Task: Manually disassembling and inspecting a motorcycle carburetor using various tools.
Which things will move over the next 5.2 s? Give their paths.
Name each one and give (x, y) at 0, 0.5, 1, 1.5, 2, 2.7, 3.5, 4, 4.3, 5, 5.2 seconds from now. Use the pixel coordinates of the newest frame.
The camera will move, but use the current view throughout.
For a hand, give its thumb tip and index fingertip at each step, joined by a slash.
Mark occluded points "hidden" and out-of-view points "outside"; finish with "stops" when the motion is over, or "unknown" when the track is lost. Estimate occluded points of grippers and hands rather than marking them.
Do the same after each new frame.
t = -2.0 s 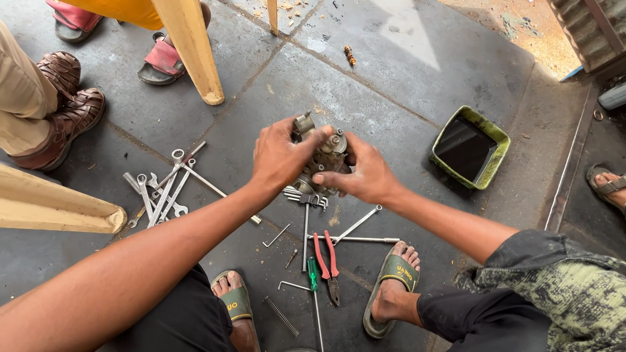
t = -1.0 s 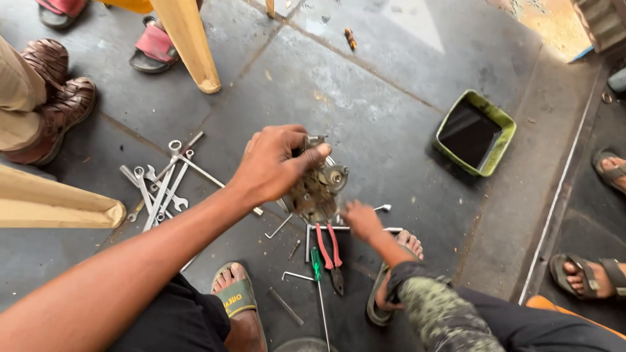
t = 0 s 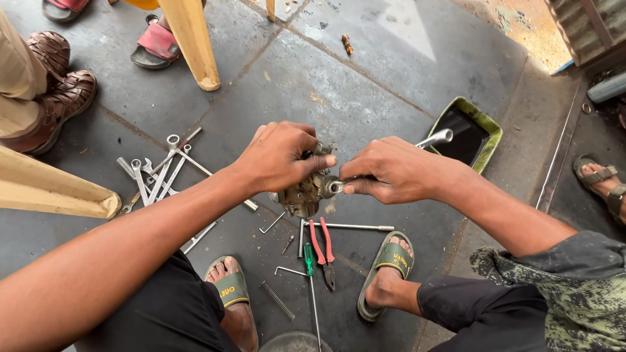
metal carburetor: (306, 184) (303, 188) (301, 189) (298, 173) (283, 162) (296, 173) (294, 188) (295, 186) (300, 166) (287, 153) (301, 163)
long steel ring spanner: (391, 159) (387, 153) (381, 151) (368, 170) (368, 111) (382, 170) (374, 135) (370, 151) (346, 163) (319, 198) (303, 215)
left hand: (334, 161)/(307, 161) (334, 166)/(310, 166) (334, 166)/(311, 165) (322, 137)/(295, 152) (297, 120)/(277, 136) (317, 136)/(284, 151) (330, 163)/(303, 164) (329, 156)/(297, 162) (320, 123)/(294, 144) (294, 101)/(274, 133) (322, 122)/(299, 143)
right hand: (345, 191)/(354, 184) (345, 199)/(351, 189) (345, 200)/(347, 186) (371, 149)/(367, 160) (395, 152)/(367, 139) (366, 146)/(351, 161) (336, 195)/(342, 185) (333, 189)/(339, 177) (330, 166)/(337, 153) (336, 233)/(320, 218) (306, 246)/(306, 221)

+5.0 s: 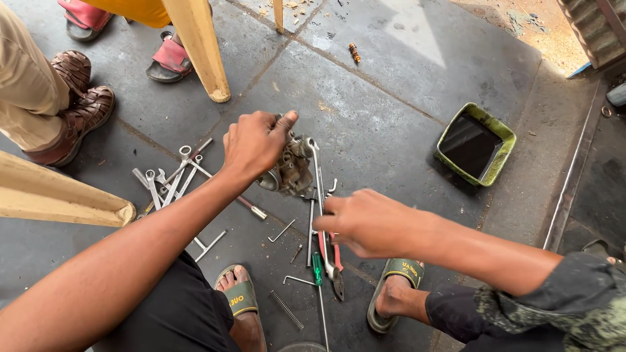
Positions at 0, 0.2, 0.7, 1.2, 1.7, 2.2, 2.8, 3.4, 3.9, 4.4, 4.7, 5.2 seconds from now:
metal carburetor: (290, 164) (303, 174) (312, 199) (309, 189) (301, 171) (301, 170) (319, 204) (312, 189) (304, 175) (304, 169) (306, 153) (305, 139)
long steel ring spanner: (322, 208) (305, 226) (373, 136) (383, 160) (367, 187) (341, 211) (299, 149) (382, 149) (367, 178) (366, 193) (354, 193) (353, 177)
left hand: (295, 114)/(277, 145) (323, 133)/(302, 154) (347, 169)/(311, 175) (333, 144)/(306, 167) (312, 121)/(293, 152) (309, 119)/(292, 149) (346, 178)/(330, 169) (339, 137)/(321, 159) (320, 121)/(303, 144) (318, 115)/(303, 137) (324, 100)/(302, 124) (310, 80)/(295, 107)
right hand: (338, 243)/(322, 228) (307, 256)/(306, 231) (374, 107)/(397, 59) (397, 145)/(403, 154) (389, 228)/(394, 213) (357, 232)/(323, 196) (316, 168)/(321, 150) (378, 132)/(398, 139) (355, 181)/(369, 178) (342, 155)/(344, 183) (344, 146)/(339, 175) (340, 126)/(334, 154)

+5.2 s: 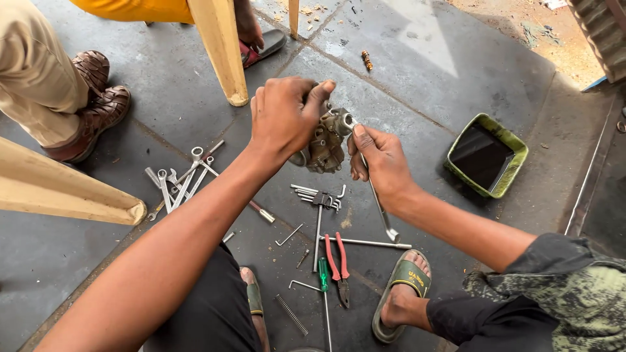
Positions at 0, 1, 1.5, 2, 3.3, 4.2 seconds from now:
metal carburetor: (325, 139) (316, 185) (310, 180) (318, 184) (348, 133) (341, 146)
long steel ring spanner: (371, 179) (399, 172) (399, 161) (395, 167) (415, 151) (421, 149)
left hand: (334, 80)/(316, 107) (353, 146)/(334, 150) (346, 132)/(331, 147) (350, 138)/(337, 151) (348, 116)/(340, 114) (352, 128)/(334, 130)
right hand: (360, 127)/(353, 155) (358, 193)/(368, 190) (352, 183)/(360, 165) (346, 206)/(344, 165) (372, 149)/(370, 124) (367, 183)/(373, 158)

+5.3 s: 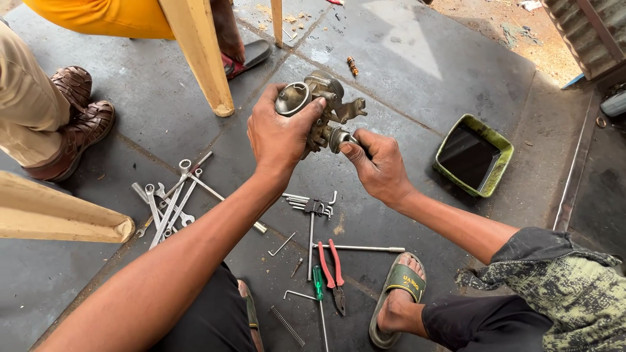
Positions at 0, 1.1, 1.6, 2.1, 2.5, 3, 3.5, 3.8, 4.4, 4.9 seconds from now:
metal carburetor: (318, 112) (307, 93) (303, 98) (313, 90) (321, 78) (281, 86) (303, 113) (297, 114) (299, 124) (306, 99)
long steel ring spanner: (365, 150) (363, 141) (349, 151) (349, 160) (352, 152) (372, 129) (316, 129) (311, 140) (336, 157) (343, 127)
left hand: (322, 100)/(297, 94) (306, 82)/(286, 80) (297, 74)/(277, 77) (313, 68)/(290, 69) (319, 56)/(297, 60) (268, 62)/(265, 69) (300, 92)/(277, 102) (296, 94)/(275, 102) (300, 104)/(269, 102) (315, 93)/(285, 92)
right hand: (341, 149)/(360, 163) (364, 136)/(373, 162) (355, 155)/(369, 181) (355, 157)/(354, 188) (358, 149)/(353, 182) (387, 130)/(390, 164) (302, 149)/(327, 116) (308, 150)/(318, 117) (322, 162)/(318, 128) (320, 124)/(340, 132)

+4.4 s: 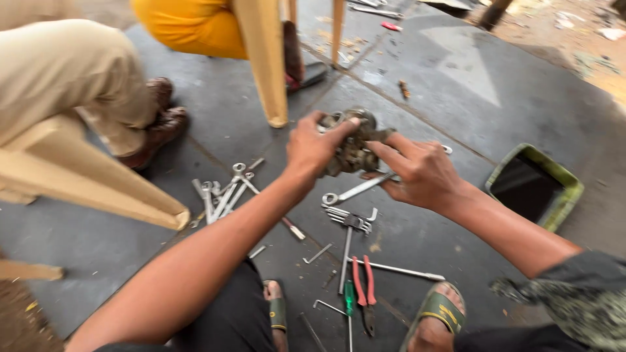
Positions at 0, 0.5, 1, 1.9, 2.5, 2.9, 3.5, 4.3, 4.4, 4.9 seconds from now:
metal carburetor: (353, 142) (363, 119) (366, 113) (374, 111) (375, 109) (353, 119) (352, 131) (353, 117) (353, 115) (358, 104)
long steel ring spanner: (386, 176) (403, 147) (412, 165) (428, 139) (418, 153) (426, 141) (426, 165) (404, 184) (401, 183) (394, 184)
left hand: (356, 123)/(327, 120) (372, 115)/(344, 112) (373, 109)/(342, 99) (383, 117)/(350, 96) (387, 120)/(355, 96) (356, 106)/(332, 101) (351, 113)/(334, 114) (351, 97)/(329, 111) (351, 94)/(329, 107) (351, 82)/(328, 92)
right hand: (372, 179)/(372, 147) (373, 143)/(392, 152) (375, 166)/(396, 145) (381, 160)/(387, 167) (378, 156)/(389, 165) (416, 150)/(408, 163) (403, 166)/(411, 177) (395, 159)/(393, 191) (393, 156)/(389, 185) (393, 151)/(386, 180)

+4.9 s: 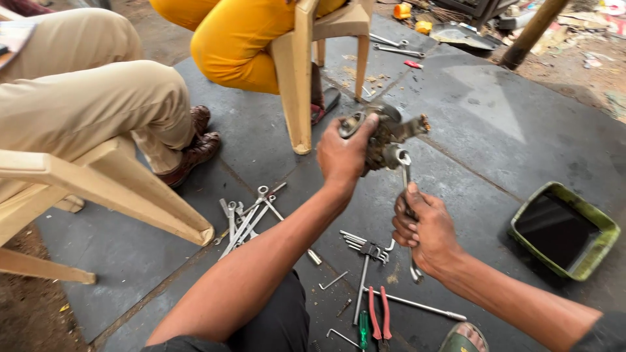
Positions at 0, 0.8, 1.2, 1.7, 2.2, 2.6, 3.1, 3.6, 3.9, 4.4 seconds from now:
metal carburetor: (381, 137) (340, 206) (332, 210) (341, 200) (338, 191) (360, 192) (377, 189) (372, 168) (366, 154) (372, 147)
long steel ring spanner: (410, 217) (422, 279) (402, 291) stops
adjustment screw with spring: (344, 307) (344, 307) (344, 307) (344, 307) (389, 232) (434, 242) (437, 205) (429, 182) (427, 171) (421, 160)
left hand: (375, 117)/(353, 124) (349, 193)/(328, 181) (341, 197)/(318, 190) (346, 183)/(326, 176) (331, 165)/(330, 176) (343, 161)/(364, 178) (353, 160)/(379, 174) (349, 159)/(357, 156) (347, 155)/(340, 147) (343, 143)/(344, 145)
right hand: (414, 183)/(405, 211) (429, 289)/(423, 280) (407, 295)/(399, 284) (353, 301)/(342, 287) (378, 230)/(383, 230) (431, 235)/(437, 232) (432, 231)/(440, 229) (419, 214)/(428, 213) (415, 205)/(425, 204) (421, 194)/(429, 194)

